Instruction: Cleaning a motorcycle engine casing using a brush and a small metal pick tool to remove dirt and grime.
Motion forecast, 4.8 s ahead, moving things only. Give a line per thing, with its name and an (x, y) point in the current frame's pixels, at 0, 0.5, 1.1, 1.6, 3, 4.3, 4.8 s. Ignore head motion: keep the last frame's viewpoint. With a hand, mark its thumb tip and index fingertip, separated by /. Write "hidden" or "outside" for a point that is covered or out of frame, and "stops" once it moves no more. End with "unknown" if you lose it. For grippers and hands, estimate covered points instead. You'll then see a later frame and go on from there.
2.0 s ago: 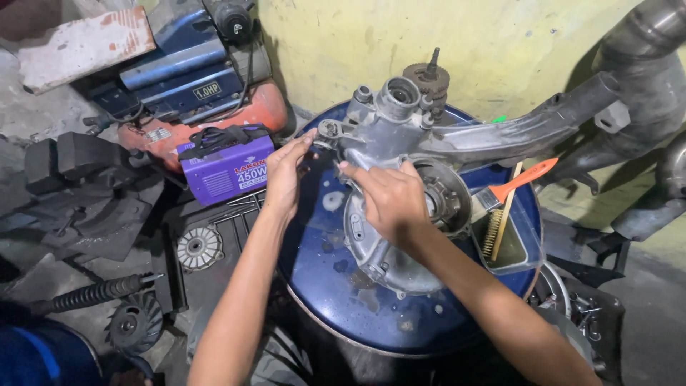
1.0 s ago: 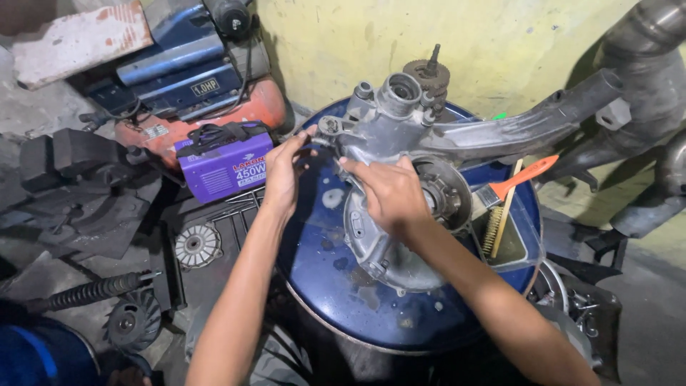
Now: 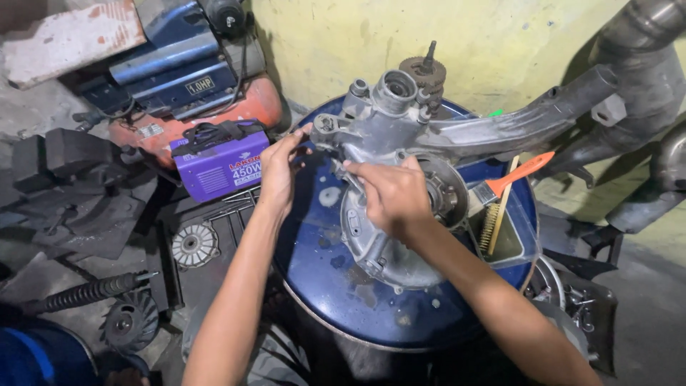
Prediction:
small black toothbrush: (340, 161) (345, 163) (348, 162) (351, 163) (361, 151) (359, 163) (356, 154)
right hand: (368, 178)/(348, 171) (369, 179)/(350, 172) (371, 180)/(354, 170) (375, 178)/(357, 169) (387, 177)/(369, 167) (382, 181)/(371, 174) (377, 171)/(365, 166)

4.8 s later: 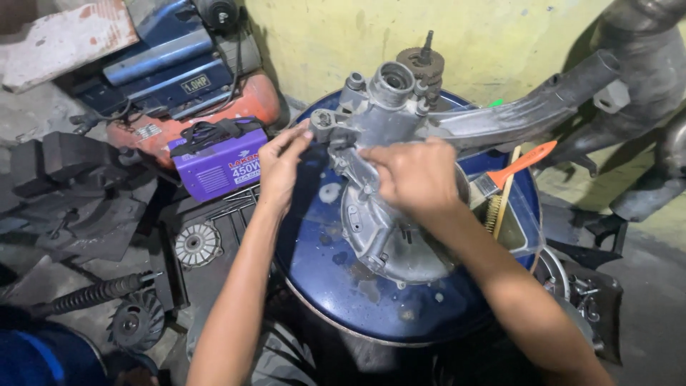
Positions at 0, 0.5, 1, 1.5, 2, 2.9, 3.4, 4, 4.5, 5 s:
small black toothbrush: (354, 148) (371, 145) (343, 137) (348, 134) (337, 133) (351, 135) (370, 141) (436, 132) stops
left hand: (311, 133)/(311, 123) (333, 134)/(308, 123) (320, 135)/(310, 123) (312, 131)/(312, 125) (309, 131)/(312, 123) (315, 130)/(309, 122) (316, 128)/(308, 121) (320, 134)/(309, 121) stops
right hand: (375, 165)/(363, 160) (386, 145)/(384, 149) (360, 136)/(367, 139) (362, 131)/(365, 131) (343, 129)/(346, 128) (364, 143)/(366, 133) (388, 150)/(387, 148) (445, 142)/(442, 134) (450, 140)/(452, 127) (444, 143)/(444, 129)

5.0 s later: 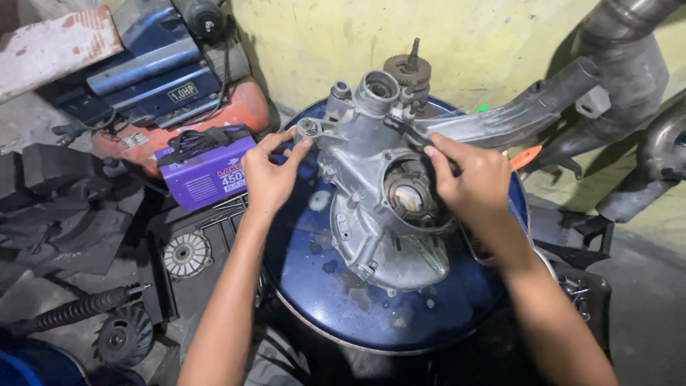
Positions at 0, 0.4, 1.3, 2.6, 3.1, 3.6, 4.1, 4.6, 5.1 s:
small black toothbrush: (419, 138) (407, 152) (426, 153) (409, 159) (409, 160) (407, 160) (407, 160) (434, 154) (550, 222)
left hand: (306, 143)/(295, 131) (306, 144)/(296, 131) (306, 145)/(296, 132) (366, 75)/(378, 75) (371, 78)/(378, 74) (370, 70)/(375, 66) (370, 72)/(377, 69) (303, 122)/(298, 138) (304, 200)/(311, 195)
right hand: (430, 151)/(429, 136) (422, 162)/(415, 154) (429, 158)/(423, 150) (417, 164)/(417, 158) (415, 165)/(415, 158) (415, 164)/(416, 159) (415, 165)/(415, 158) (442, 160)/(440, 152) (551, 227)/(554, 217)

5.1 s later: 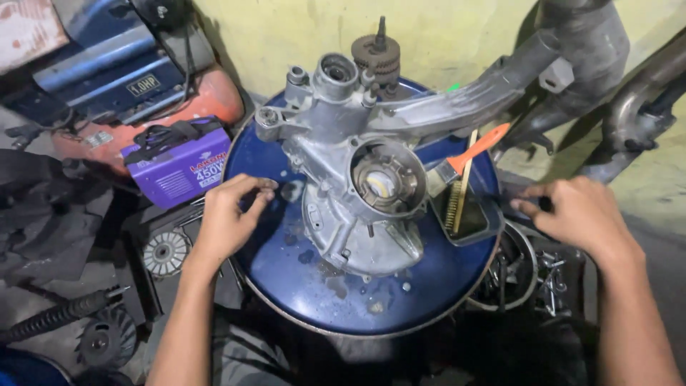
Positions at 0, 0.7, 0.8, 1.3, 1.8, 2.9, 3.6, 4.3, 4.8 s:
small black toothbrush: (517, 200) (518, 212) (529, 188) (357, 169) (359, 149) (346, 146) (340, 141) (314, 120) (293, 100)
left hand: (269, 193)/(276, 188) (289, 193)/(299, 194) (303, 194)/(307, 192) (323, 171)/(328, 164) (322, 161)/(326, 154) (284, 147)/(288, 150) (284, 143)/(291, 144) (280, 100)/(279, 89) (289, 108)/(281, 93)
right hand: (517, 205)/(521, 195) (511, 218)/(510, 215) (527, 199)/(523, 189) (378, 178)/(368, 169) (374, 161)/(365, 150) (368, 156)/(356, 150) (367, 156)/(350, 147) (349, 150)/(328, 136) (330, 134)/(310, 113)

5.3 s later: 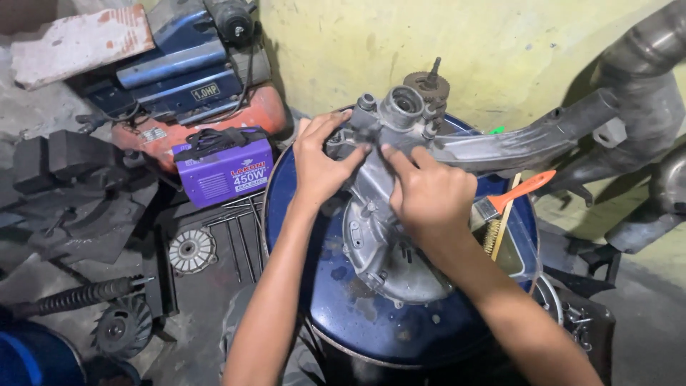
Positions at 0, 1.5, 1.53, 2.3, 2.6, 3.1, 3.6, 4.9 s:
small black toothbrush: (378, 143) (351, 144) (349, 149) (369, 162) (359, 166) (357, 160) (366, 158) (339, 166)
left hand: (368, 150)/(351, 115) (324, 143)/(320, 134) (324, 144)/(320, 134) (327, 146)/(320, 132) (333, 151)/(321, 132) (330, 149)/(320, 134) (323, 148)/(318, 133) (310, 134)/(322, 135)
right hand: (399, 179)/(386, 155) (365, 155)/(354, 149) (366, 160)/(356, 155) (385, 173)/(377, 171) (383, 181)/(375, 179) (374, 172)/(374, 172) (377, 166)/(384, 168) (346, 179)/(346, 174)

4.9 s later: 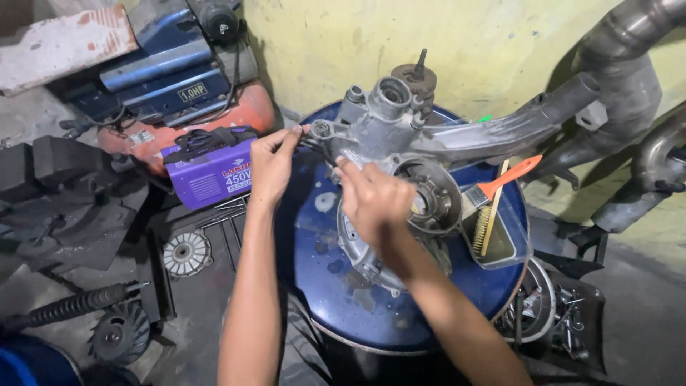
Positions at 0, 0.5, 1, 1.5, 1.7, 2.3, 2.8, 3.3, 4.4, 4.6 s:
small black toothbrush: (331, 157) (330, 163) (316, 157) (320, 143) (319, 145) (295, 163) (307, 154) (304, 158) (305, 160) (316, 161)
left hand: (301, 127)/(313, 127) (301, 123)/(312, 124) (290, 119)/(309, 123) (290, 127)/(306, 129) (291, 126)/(306, 128) (294, 133)/(301, 140) (292, 122)/(305, 132) (295, 127)/(303, 144) (299, 123)/(308, 141) (296, 121)/(308, 133)
right hand: (339, 169)/(338, 165) (332, 176)/(336, 172) (324, 184)/(320, 170) (323, 178)/(320, 154) (328, 176)/(323, 152) (296, 170)/(288, 174) (305, 162)/(302, 166) (301, 171)/(291, 165) (309, 175)/(297, 168) (318, 173)/(307, 164)

